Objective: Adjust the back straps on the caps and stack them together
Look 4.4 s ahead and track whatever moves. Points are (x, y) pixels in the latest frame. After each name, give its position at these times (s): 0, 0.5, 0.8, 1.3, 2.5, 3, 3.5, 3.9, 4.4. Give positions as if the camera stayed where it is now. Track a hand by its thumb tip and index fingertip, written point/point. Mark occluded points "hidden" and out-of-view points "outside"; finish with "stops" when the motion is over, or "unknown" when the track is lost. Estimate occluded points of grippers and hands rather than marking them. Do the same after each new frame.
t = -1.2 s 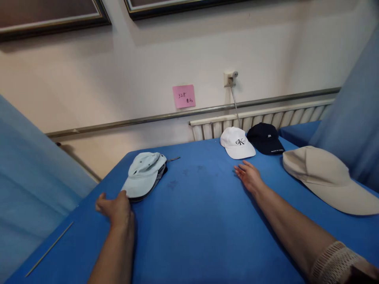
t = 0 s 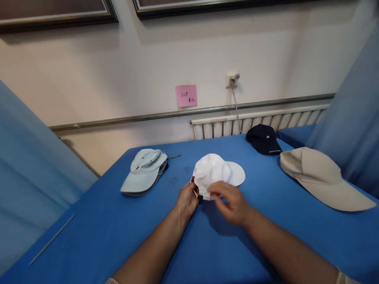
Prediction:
white CK logo cap: (216, 174) (216, 172) (216, 173) (217, 172) (219, 174) (215, 177) (199, 166) (197, 165) (205, 160)
left hand: (199, 181)/(198, 178) (197, 184)/(194, 176) (205, 196)/(206, 196) (206, 196)/(206, 194) (185, 182)/(186, 181) (201, 186)/(196, 176) (172, 171)/(181, 166) (167, 172)/(170, 164) (208, 180)/(206, 176)
right hand: (219, 191)/(213, 183) (212, 195)/(209, 191) (213, 194)/(211, 190) (213, 195)/(210, 190) (213, 193)/(214, 184) (238, 164)/(238, 167) (225, 174)/(222, 169) (224, 175)/(222, 170) (212, 189)/(210, 181)

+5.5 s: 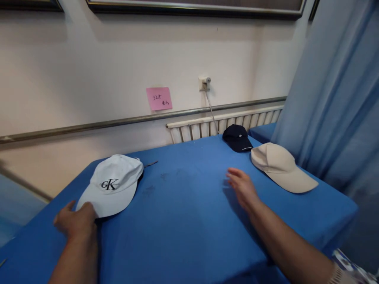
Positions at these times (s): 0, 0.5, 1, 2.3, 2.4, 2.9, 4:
beige cap: (280, 166) (276, 164) (200, 182) (198, 180) (198, 180) (199, 179) (194, 185)
right hand: (230, 176)/(231, 171) (292, 179)/(303, 173) (231, 174)/(230, 171) (190, 203)/(182, 199) (190, 204)/(181, 200) (190, 200)/(180, 192) (215, 167)/(216, 164)

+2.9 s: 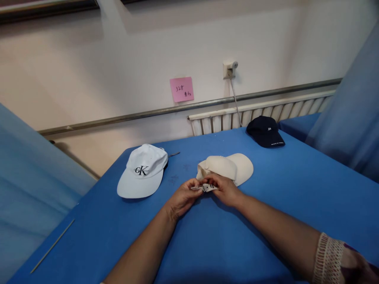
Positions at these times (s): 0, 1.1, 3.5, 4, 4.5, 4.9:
beige cap: (224, 170) (216, 176) (140, 170) stops
navy cap: (265, 131) (265, 131) (265, 131) (266, 129) (215, 151) (218, 168)
left hand: (204, 191)/(200, 189) (206, 192)/(203, 182) unknown
right hand: (213, 190)/(203, 181) (239, 159)/(240, 156) (256, 154)/(261, 149) (271, 142)/(274, 138) (248, 158)/(246, 154) (242, 165)/(239, 159)

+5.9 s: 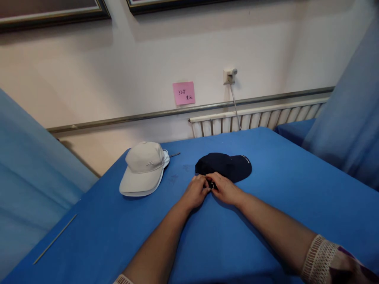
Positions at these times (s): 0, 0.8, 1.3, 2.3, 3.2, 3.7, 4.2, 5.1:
navy cap: (221, 167) (221, 168) (221, 169) (212, 172) (146, 130) (140, 162) (139, 159) (139, 159)
left hand: (211, 189)/(209, 189) (209, 184)/(208, 182) (207, 187)/(206, 184) (190, 172)/(187, 167) (140, 155)/(138, 157) (119, 180)/(115, 181) (127, 177)/(111, 174) (198, 192)/(201, 183)
right hand: (214, 188)/(205, 179) (211, 184)/(210, 183) (211, 184)/(213, 180) unknown

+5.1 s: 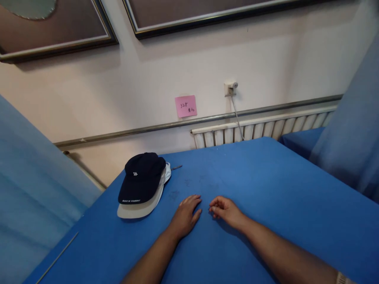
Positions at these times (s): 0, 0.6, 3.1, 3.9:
left hand: (201, 211)/(204, 201) (198, 207)/(200, 199) (190, 165)/(195, 180) (144, 183)/(142, 192)
right hand: (209, 209)/(211, 207) (215, 193)/(213, 202) (232, 164)/(228, 181) (229, 188)/(227, 197)

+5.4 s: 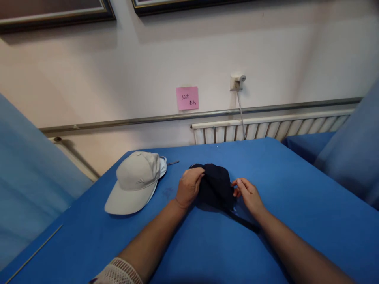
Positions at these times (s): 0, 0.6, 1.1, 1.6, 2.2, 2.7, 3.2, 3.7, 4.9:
navy cap: (213, 185) (217, 184) (219, 180) (220, 180) (220, 181) (218, 180) (218, 181) (216, 182) (214, 181)
left hand: (202, 176)/(206, 172) (198, 196)/(204, 192) (205, 200)/(209, 188) (205, 199)/(211, 193) (208, 199)/(203, 206) (210, 197)/(209, 192) (205, 189)/(205, 191) (197, 184)/(196, 183) (214, 214)/(213, 213)
right hand: (238, 180)/(232, 185) (229, 192)/(226, 196) (232, 193)/(228, 187) (243, 189)/(235, 187) (242, 190)/(234, 188) (223, 199)/(222, 194) (229, 189)/(230, 191) (229, 192)/(228, 193) (223, 212)/(217, 208)

